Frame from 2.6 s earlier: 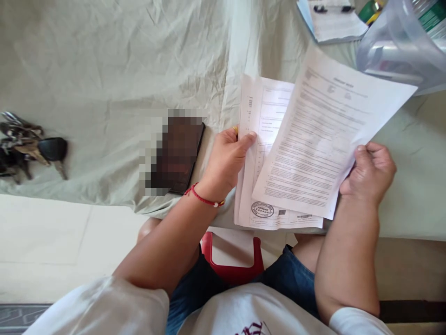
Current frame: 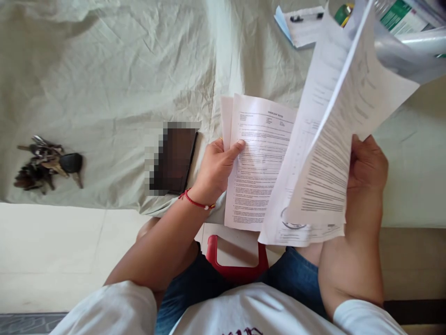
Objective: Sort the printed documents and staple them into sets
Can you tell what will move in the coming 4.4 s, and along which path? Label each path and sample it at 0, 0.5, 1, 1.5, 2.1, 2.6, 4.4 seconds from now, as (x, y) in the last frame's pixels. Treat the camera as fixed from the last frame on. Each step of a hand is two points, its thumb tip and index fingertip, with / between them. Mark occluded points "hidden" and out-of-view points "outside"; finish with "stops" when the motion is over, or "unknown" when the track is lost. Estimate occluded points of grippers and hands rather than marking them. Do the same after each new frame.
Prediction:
stack of printed documents: (303, 149) (292, 151) (283, 161) (290, 155) (294, 148) (295, 143) (295, 158)
left hand: (254, 136)/(247, 140) (248, 131)/(242, 140) (248, 127)/(242, 142) (251, 142)/(248, 145) (243, 143)/(237, 139) (240, 145)/(243, 146) (241, 142)/(232, 145)
right hand: (347, 136)/(353, 131) (325, 140)/(334, 135) (309, 144)/(321, 140) (322, 142)/(333, 140) (329, 139)/(339, 134) (325, 138)/(336, 132) unknown

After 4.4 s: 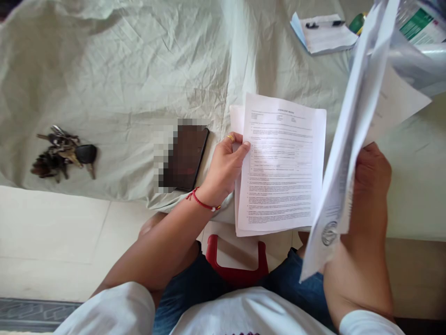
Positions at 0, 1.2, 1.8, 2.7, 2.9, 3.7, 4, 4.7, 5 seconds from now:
stack of printed documents: (307, 163) (295, 161) (301, 156) (304, 153) (305, 153) (299, 158) (298, 158) stops
left hand: (253, 143)/(243, 145) (253, 142)/(249, 147) (258, 143)/(235, 120) (252, 127)/(245, 145) (250, 126)/(245, 145) (249, 128)/(247, 141) (248, 128)/(247, 139) stops

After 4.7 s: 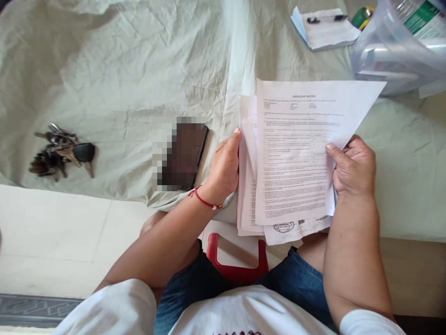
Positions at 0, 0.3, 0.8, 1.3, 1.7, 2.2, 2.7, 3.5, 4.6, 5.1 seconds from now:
left hand: (246, 122)/(246, 135) (247, 122)/(246, 135) (245, 132)/(243, 140) (245, 132)/(238, 145) (244, 131)/(239, 146) (252, 138)/(242, 148) (248, 144)/(240, 150) (253, 136)/(246, 146) (247, 129)/(246, 142) (257, 135)/(255, 142)
right hand: (321, 145)/(331, 139) (321, 145)/(331, 139) (321, 144)/(330, 139) (324, 145)/(333, 138) (323, 145)/(333, 139) (322, 144)/(333, 138) (322, 145)/(333, 139) (326, 145)/(336, 138) (320, 147)/(327, 145) (326, 147)/(333, 154)

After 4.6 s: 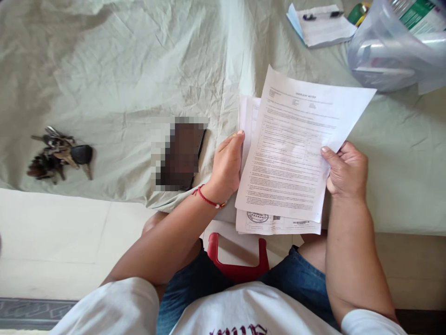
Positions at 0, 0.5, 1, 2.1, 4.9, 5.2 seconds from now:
stack of printed documents: (291, 154) (293, 154) (295, 160) (288, 163) (329, 132) (295, 167)
left hand: (245, 127)/(244, 141) (254, 134)/(252, 141) (249, 131)/(249, 140) (259, 124)/(256, 138) (277, 200)/(274, 191) (253, 155)/(253, 160)
right hand: (318, 145)/(325, 142) (324, 144)/(331, 151) (331, 144)/(335, 154) (320, 147)/(325, 155) (347, 158)/(330, 158) (326, 165)/(312, 172)

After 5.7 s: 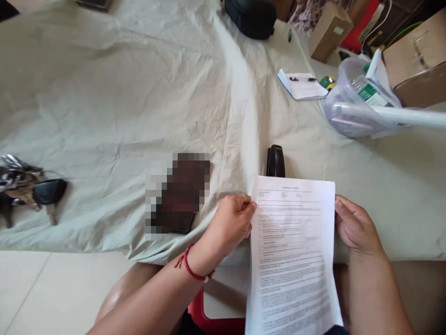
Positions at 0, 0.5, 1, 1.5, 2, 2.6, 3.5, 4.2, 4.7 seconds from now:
stack of printed documents: (293, 251) (298, 255) (302, 250) (301, 242) (300, 244) (299, 245) (298, 242) (280, 229) (292, 199)
left hand: (255, 203)/(254, 215) (251, 202)/(255, 214) (257, 197)/(258, 208) (259, 194)/(262, 204) (258, 193)/(264, 206) (260, 192)/(265, 201) (262, 192)/(267, 201) (267, 187)/(267, 193) (248, 163)/(250, 169)
right hand: (330, 199)/(320, 201) (323, 206)/(316, 208) (328, 204)/(323, 208) (325, 195)/(323, 196) (293, 195)/(271, 174) (286, 195)/(269, 177) (286, 189)/(270, 176) (347, 171)/(318, 179) (319, 184)/(313, 177)

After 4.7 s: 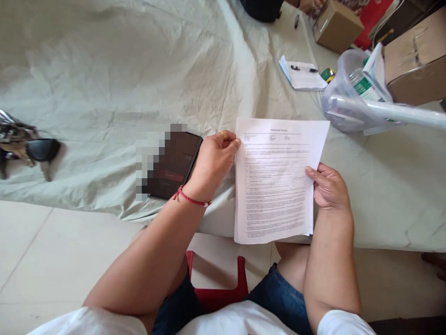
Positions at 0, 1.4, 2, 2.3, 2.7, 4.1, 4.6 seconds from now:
stack of printed documents: (277, 180) (288, 164) (289, 164) (284, 164) (295, 163) (285, 163) (295, 163)
left hand: (239, 142)/(239, 147) (243, 157)/(241, 133) (253, 155)/(255, 162) (254, 153)/(251, 159) (249, 154)/(248, 156) (258, 156)/(256, 161) (253, 152)/(248, 157)
right hand: (304, 167)/(300, 163) (321, 159)/(326, 159) (319, 159)/(324, 159) (317, 160)/(322, 160) (331, 158)/(336, 162) (323, 159)/(326, 159) (328, 158)/(334, 162)

